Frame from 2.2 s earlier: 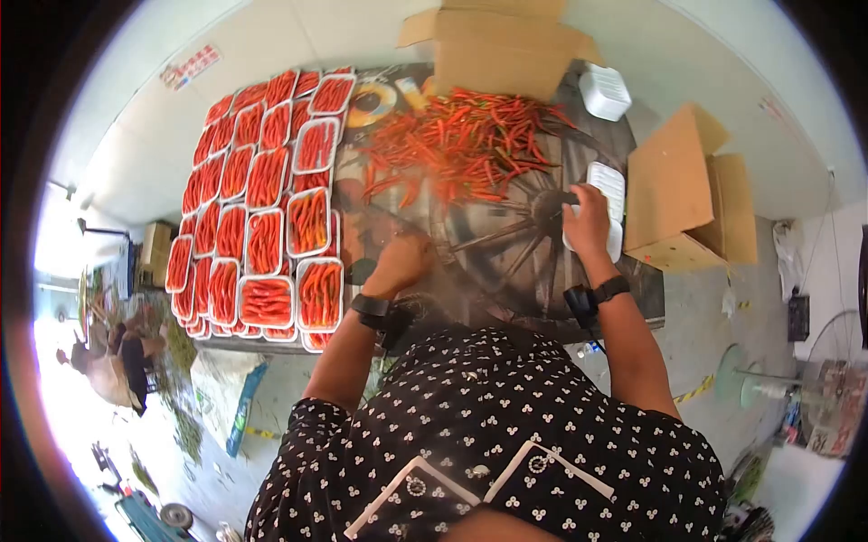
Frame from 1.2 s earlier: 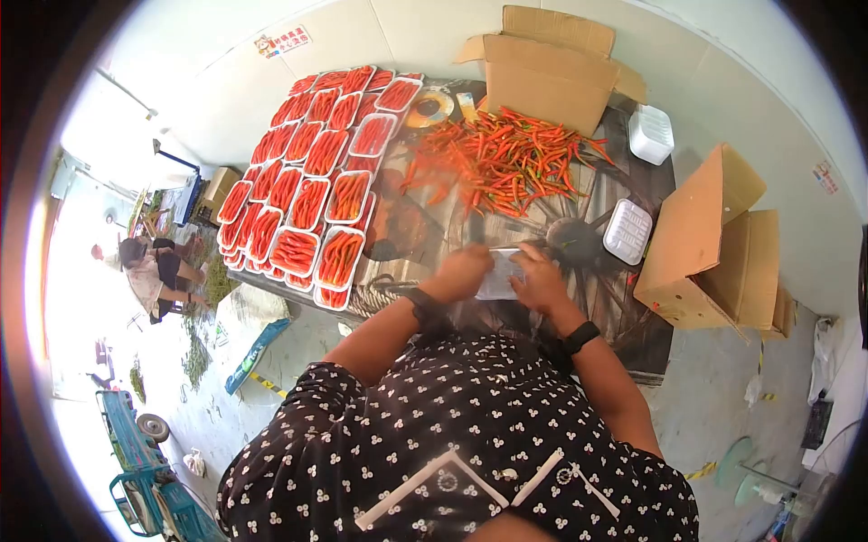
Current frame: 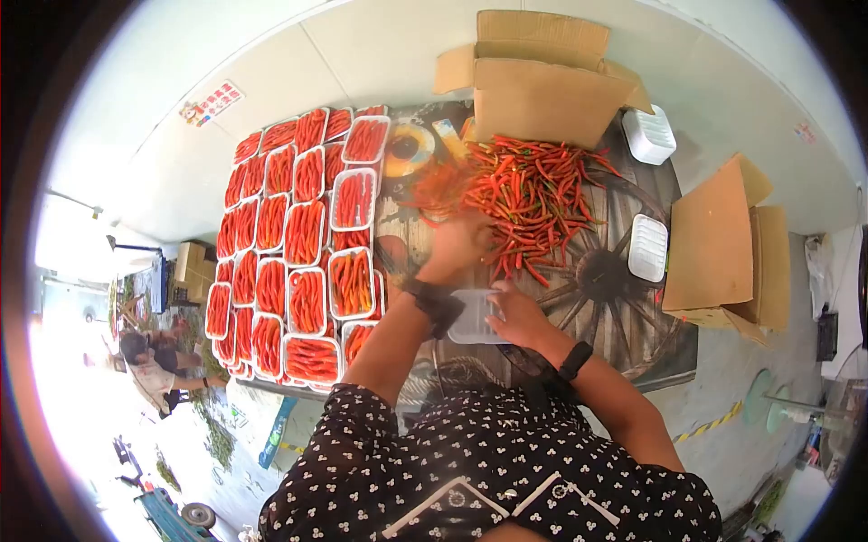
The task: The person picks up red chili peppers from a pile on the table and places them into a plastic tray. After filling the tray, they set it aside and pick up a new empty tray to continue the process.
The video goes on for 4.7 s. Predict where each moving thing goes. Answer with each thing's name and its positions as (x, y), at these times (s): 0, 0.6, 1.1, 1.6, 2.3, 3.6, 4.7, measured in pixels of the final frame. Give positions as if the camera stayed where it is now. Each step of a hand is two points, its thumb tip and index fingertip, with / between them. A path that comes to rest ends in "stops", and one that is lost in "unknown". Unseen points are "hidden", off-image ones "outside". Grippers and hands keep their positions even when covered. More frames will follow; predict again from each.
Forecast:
white plastic tray: (479, 316) (475, 315) (490, 311) (484, 305) (510, 328) (525, 342) (516, 322)
pile of red chili peppers: (522, 196) (531, 201) (564, 218) (565, 222) (557, 216) stops
red chili pepper: hidden hidden hidden hidden (596, 296) (552, 337) (519, 304)
left hand: (488, 244)/(490, 227) (460, 181)/(444, 160) (522, 194)/(520, 179) (531, 210)/(539, 195) (490, 314)/(493, 298) (499, 322)/(496, 313) (496, 318)/(495, 315)
right hand: (488, 321)/(491, 300) (487, 317)/(488, 300) (503, 317)/(503, 295) (496, 304)/(494, 287) (593, 316)/(596, 299) (560, 346)/(559, 337) (546, 306)/(534, 300)

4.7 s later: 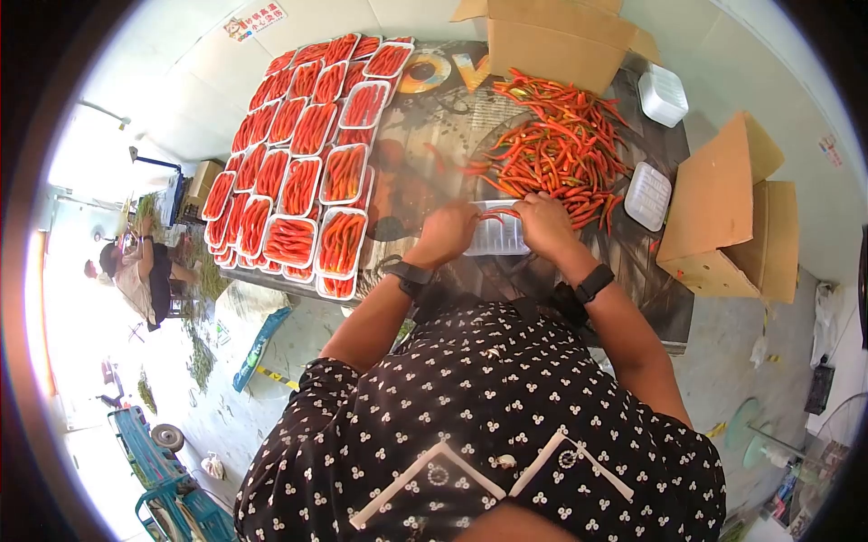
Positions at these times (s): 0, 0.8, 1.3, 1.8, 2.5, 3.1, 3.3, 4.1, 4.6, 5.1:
white plastic tray: (495, 229) (498, 235) (503, 252) (506, 249) stops
red chili pepper: (502, 213) (499, 219) (507, 231) (515, 228) (517, 232) (513, 234) (513, 233) (517, 232) stops
red chili pepper: hidden hidden hidden hidden (478, 169) (482, 165) (482, 166) (505, 225) (514, 227) (514, 227)
left hand: (475, 218)/(475, 219) (476, 222)/(476, 218) (493, 229)/(488, 221) (501, 225)/(498, 215) (513, 231)/(513, 217) (492, 172)/(494, 168) (489, 177)/(487, 168) (501, 226)/(514, 216) (509, 228)/(507, 225) (502, 230)/(502, 224)
right hand: (528, 219)/(518, 212) (520, 221)/(517, 215) (522, 230)/(522, 217) (529, 235)/(533, 228) (530, 241)/(534, 232) (530, 240)/(534, 232) (529, 239)/(533, 231) (533, 240)/(536, 231) stops

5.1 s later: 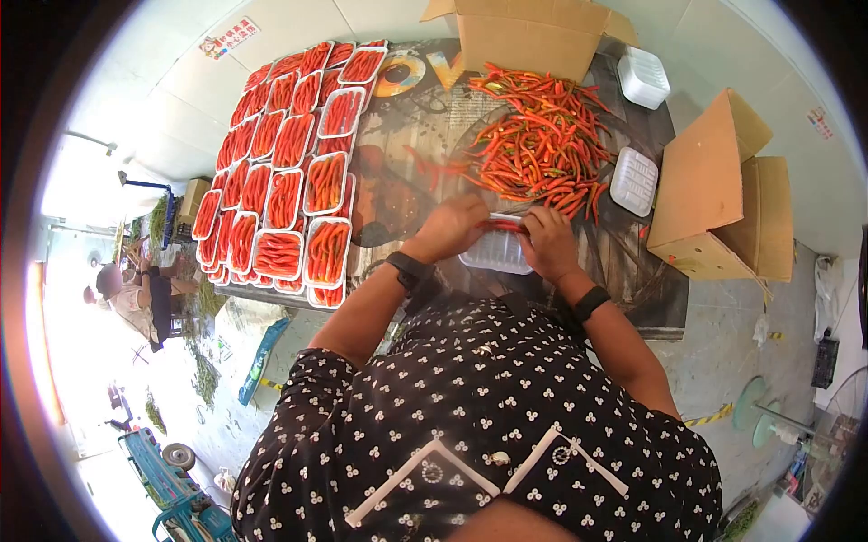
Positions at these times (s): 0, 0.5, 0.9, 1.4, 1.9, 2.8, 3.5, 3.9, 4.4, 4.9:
red chili pepper: hidden hidden hidden (546, 227) (537, 230) (506, 228) (505, 227) (505, 230) stops
red chili pepper: hidden hidden hidden hidden hidden hidden hidden (453, 167) (458, 161) (479, 216)
left hand: (484, 227)/(484, 221) (479, 225)/(485, 217) (479, 224)/(485, 210) (467, 227)/(473, 205) (468, 225)/(472, 202) (472, 220)/(475, 201) (475, 219)/(476, 198) (455, 192)/(459, 177) (455, 175)/(454, 165) (467, 216)/(464, 210)
right hand: (521, 238)/(525, 225) (526, 237)/(526, 227) (550, 222)/(550, 209) (549, 235)/(548, 225) (546, 238)/(549, 230) (523, 237)/(523, 232) stops

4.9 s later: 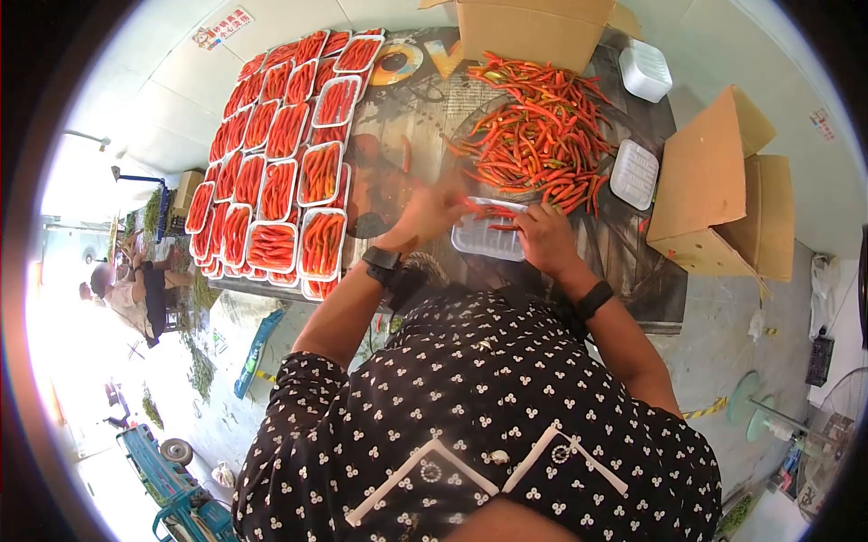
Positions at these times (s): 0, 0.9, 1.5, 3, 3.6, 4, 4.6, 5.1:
red chili pepper: (477, 207) (493, 213) (497, 214) (496, 210) (499, 210) (502, 209) hidden hidden
left hand: (465, 207)/(462, 200) (476, 218)/(469, 214) (478, 222)/(478, 209) (471, 215)/(483, 197) (484, 222)/(488, 204) (493, 229)/(495, 203) (490, 223)/(496, 196) (485, 217)/(495, 200)

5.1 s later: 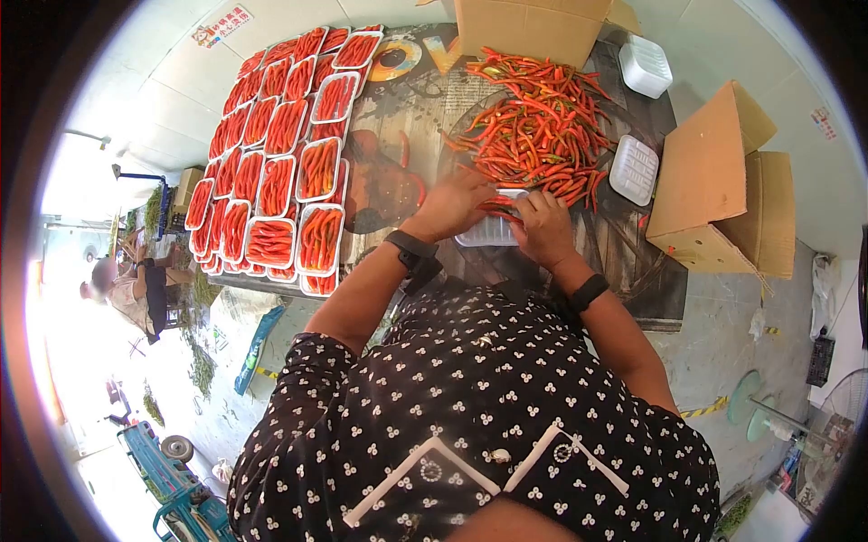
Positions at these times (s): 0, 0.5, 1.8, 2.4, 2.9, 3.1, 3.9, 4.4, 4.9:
red chili pepper: hidden hidden (569, 207) (504, 196) (498, 203) (498, 207) (495, 208) (495, 208) hidden
red chili pepper: (404, 149) (404, 149) (404, 149) (404, 149) (404, 149) (404, 149) (404, 149) (407, 151) (480, 208)
left hand: (483, 212)/(492, 195) (487, 216)/(494, 197) (479, 221)/(491, 197) (481, 215)/(493, 187) (481, 217)/(492, 192) (481, 217)/(492, 192) (439, 186)/(441, 166) (407, 162)/(401, 150) (461, 222)/(468, 219)
right hand: (516, 223)/(517, 206) (533, 216)/(536, 200) (580, 211)/(578, 199) (523, 196)/(515, 190) (515, 199)/(511, 193) (516, 203)/(514, 193) (536, 224)/(541, 202) (572, 222)/(577, 207) (578, 219)/(583, 205)

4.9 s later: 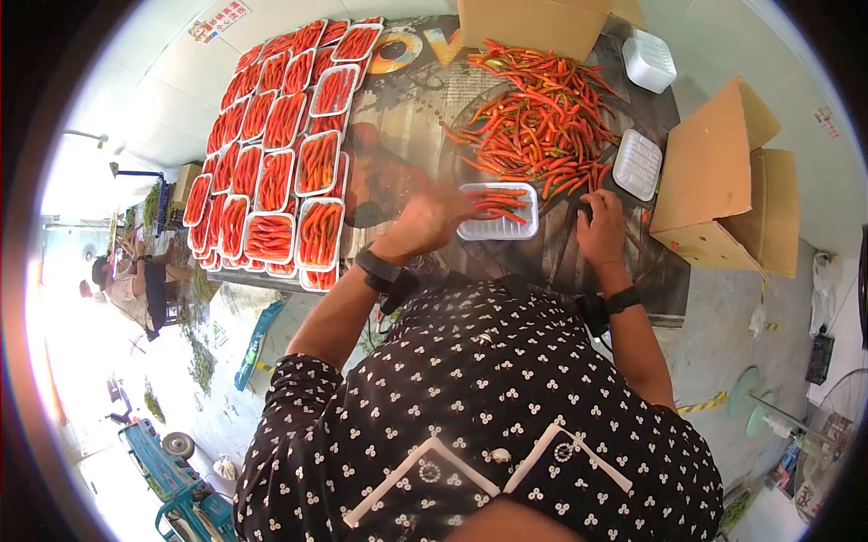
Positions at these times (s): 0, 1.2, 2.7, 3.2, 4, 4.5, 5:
red chili pepper: (593, 183) (596, 199) (504, 227) (503, 226) (502, 215) stops
left hand: (464, 216)/(470, 213) (477, 216)/(478, 209) (481, 225)/(485, 214) (478, 228)/(480, 202) (483, 216)/(483, 191) stops
right hand: (582, 213)/(587, 199) (595, 214)/(600, 200) (522, 215)/(521, 207) (529, 238)/(536, 224) (523, 221)/(533, 216) (523, 220)/(533, 215) (525, 215)/(534, 207)

